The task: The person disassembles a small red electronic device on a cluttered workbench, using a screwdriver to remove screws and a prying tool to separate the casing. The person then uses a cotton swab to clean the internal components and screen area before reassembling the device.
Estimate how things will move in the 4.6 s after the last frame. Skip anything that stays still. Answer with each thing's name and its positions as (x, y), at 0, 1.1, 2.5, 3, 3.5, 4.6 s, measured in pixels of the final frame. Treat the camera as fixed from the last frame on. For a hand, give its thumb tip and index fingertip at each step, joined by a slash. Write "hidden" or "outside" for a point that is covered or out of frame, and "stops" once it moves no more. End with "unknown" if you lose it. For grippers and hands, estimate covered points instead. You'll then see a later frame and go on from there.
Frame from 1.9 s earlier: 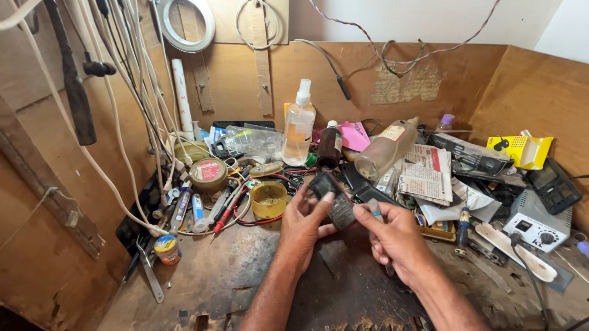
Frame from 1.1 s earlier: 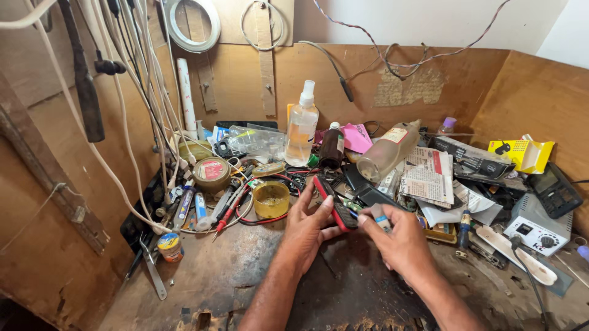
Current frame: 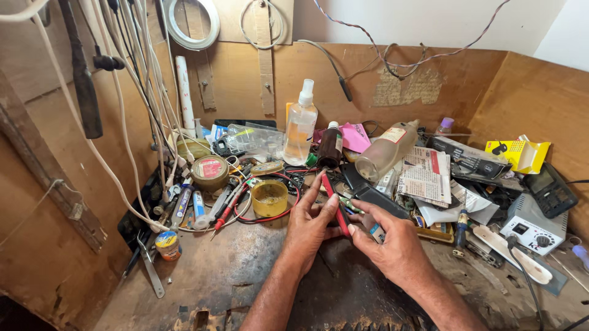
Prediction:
red mobile phone body: (336, 206) (333, 204) (344, 215) (339, 209) stops
black phone front cover: (341, 206) (338, 203) (351, 219) (344, 206) stops
metal prying tool with blue and yellow markings: (375, 230) (383, 222) (367, 219) (384, 204) (359, 207) (353, 206)
left hand: (335, 199)/(322, 175) (326, 196)/(322, 174) (344, 209)/(338, 183) (346, 209)/(329, 178) (352, 221)/(326, 175) (354, 221)/(328, 175)
right hand: (353, 228)/(353, 203) (360, 216)/(367, 204) (350, 212)/(345, 186) (363, 199)/(365, 192) (356, 207)/(353, 196) (351, 204)/(352, 196)

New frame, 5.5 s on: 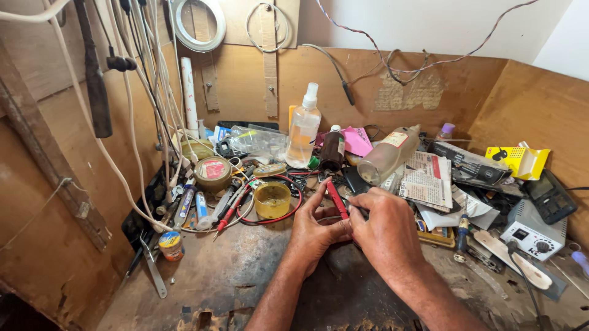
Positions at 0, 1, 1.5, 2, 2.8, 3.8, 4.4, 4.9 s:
black phone front cover: hidden hidden hidden hidden (343, 209) (354, 204) (379, 211) (369, 241)
metal prying tool with blue and yellow markings: (355, 210) hidden hidden hidden (376, 203) (374, 199) (400, 226) (397, 231)
left hand: (353, 223)/(328, 181) (352, 220)/(326, 180) (352, 220)/(326, 181) (350, 217)/(324, 183) (352, 221)/(325, 178) (354, 226)/(331, 177) (334, 211)/(325, 181) (326, 208)/(324, 193)
right hand: (351, 210)/(353, 201) (348, 206)/(348, 197) (346, 203)/(347, 196) (346, 207)/(345, 199) (355, 197)/(360, 200) (346, 203)/(351, 205) (365, 234)/(385, 231) (362, 232)/(383, 219)

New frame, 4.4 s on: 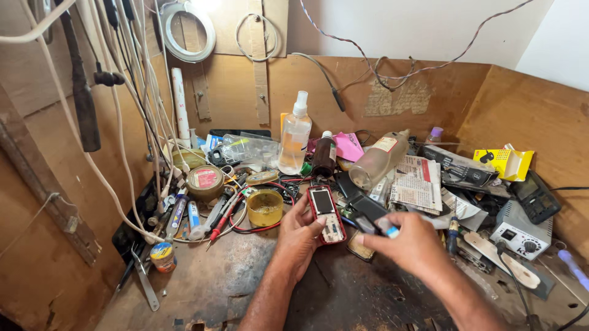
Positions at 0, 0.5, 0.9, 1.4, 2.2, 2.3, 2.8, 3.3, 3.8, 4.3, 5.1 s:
red mobile phone body: (327, 215) (326, 212) (330, 212) (337, 210) (335, 210) (332, 209) (328, 209) (328, 209) (329, 209) (330, 209) (345, 207)
black phone front cover: (372, 216) (363, 247) hidden hidden hidden hidden hidden hidden hidden hidden (362, 243)
metal prying tool with blue and yellow markings: (392, 231) (390, 236) (370, 245) (375, 245) (376, 245) (379, 247) (361, 231) (358, 229) (369, 241) (371, 242) (392, 250)
left hand: (326, 217)/(317, 188) (319, 215)/(316, 200) (325, 215)/(323, 199) (333, 217)/(330, 198) (334, 224)/(330, 206) (333, 222)/(329, 209) (330, 221)/(324, 208) (328, 221)/(324, 207) (328, 220)/(323, 206) (330, 219)/(325, 208) (329, 206)/(328, 212)
right hand: (358, 240)/(378, 235) (355, 238)/(376, 224) (341, 220)/(344, 229) (351, 217)/(353, 225) (352, 216)/(352, 224) (355, 214)/(353, 222) (354, 224)/(354, 220) (351, 225)/(351, 221) (355, 225)/(351, 221) (357, 226)/(354, 223) (371, 211)/(374, 218)

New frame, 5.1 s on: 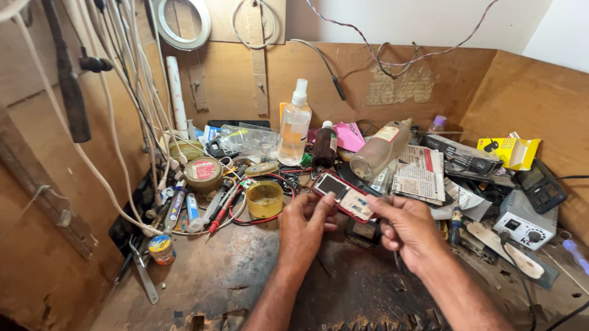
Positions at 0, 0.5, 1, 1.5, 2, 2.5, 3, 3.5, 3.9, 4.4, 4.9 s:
red mobile phone body: (346, 198) (346, 218) (308, 223) (315, 216) (317, 225) (317, 225) (318, 225) stops
metal prying tool with blue and yellow markings: (393, 241) (389, 220) (349, 249) (370, 235) (369, 209) (345, 211) (344, 210) (340, 203) stops
left hand: (330, 197)/(328, 203) (351, 235)/(349, 186) (315, 241)/(307, 197) (325, 229)/(315, 196) (332, 238)/(323, 204) (329, 238)/(319, 210) (329, 241)/(319, 209) (329, 242)/(320, 208) (329, 241)/(321, 205) stops
right hand: (372, 202)/(376, 209) (371, 208)/(371, 215) (320, 255)/(343, 254) (352, 240)/(368, 242) (365, 206)/(365, 198) (340, 209)/(341, 202) (335, 210)/(337, 200) (337, 204)/(334, 200) (336, 206)/(332, 198) (343, 204)/(333, 199) (339, 201)/(332, 195)

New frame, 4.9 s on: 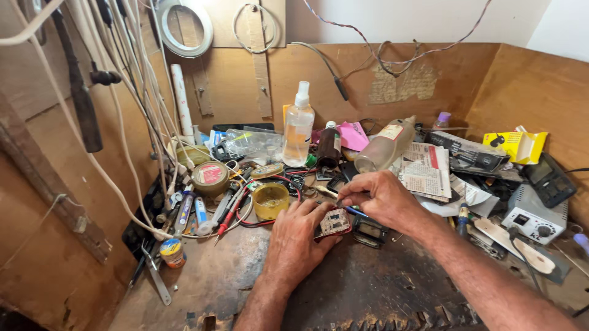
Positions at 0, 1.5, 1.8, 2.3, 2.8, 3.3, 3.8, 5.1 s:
red mobile phone body: (329, 224) (317, 204) (317, 202) (315, 202) (318, 201) (318, 202) (318, 201) (327, 216)
metal prying tool with blue and yellow markings: (344, 202) (365, 227) (369, 219) (346, 213) (347, 214) (352, 222) (361, 227) (352, 201)
left hand: (338, 241)/(331, 205) (313, 208)/(313, 202) (321, 215)/(313, 202) (320, 214)/(315, 205) (323, 215)/(318, 206) (323, 214)/(318, 204) (322, 215)/(316, 201) (326, 223)/(311, 184)
right hand: (345, 201)/(338, 195) (346, 241)/(364, 222) (354, 214)/(369, 214) (342, 212)/(344, 207) (342, 213)/(343, 205) (342, 212)/(339, 206) (343, 210)/(341, 206) (348, 201)/(347, 192)

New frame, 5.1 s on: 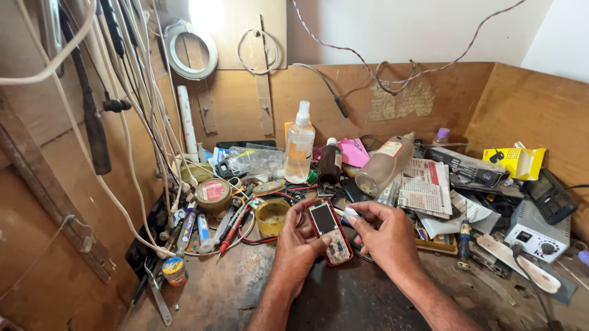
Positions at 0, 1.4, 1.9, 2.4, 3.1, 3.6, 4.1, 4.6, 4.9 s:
red mobile phone body: (329, 233) (335, 237) (336, 237) (335, 245) (335, 246) (335, 245) (336, 245) (336, 257) (355, 220)
metal prying tool with blue and yellow markings: (354, 218) (347, 217) (361, 234) (347, 222) (349, 223) (362, 237) (365, 235) (374, 237) (396, 255)
left hand: (329, 241)/(313, 200) (335, 244)/(320, 204) (335, 243)/(321, 204) (320, 221)/(325, 210) (319, 222)/(327, 211) (321, 222)/(329, 211) (322, 219)/(330, 215) (331, 220)/(335, 226) (311, 210)/(328, 214)
right hand: (351, 218)/(349, 208) (342, 211)/(342, 204) (344, 212)/(342, 206) (341, 219)/(341, 213) (343, 218)/(344, 210) (346, 220)/(346, 216) (353, 216)/(350, 214) (353, 218)/(357, 230) (383, 208)/(391, 218)

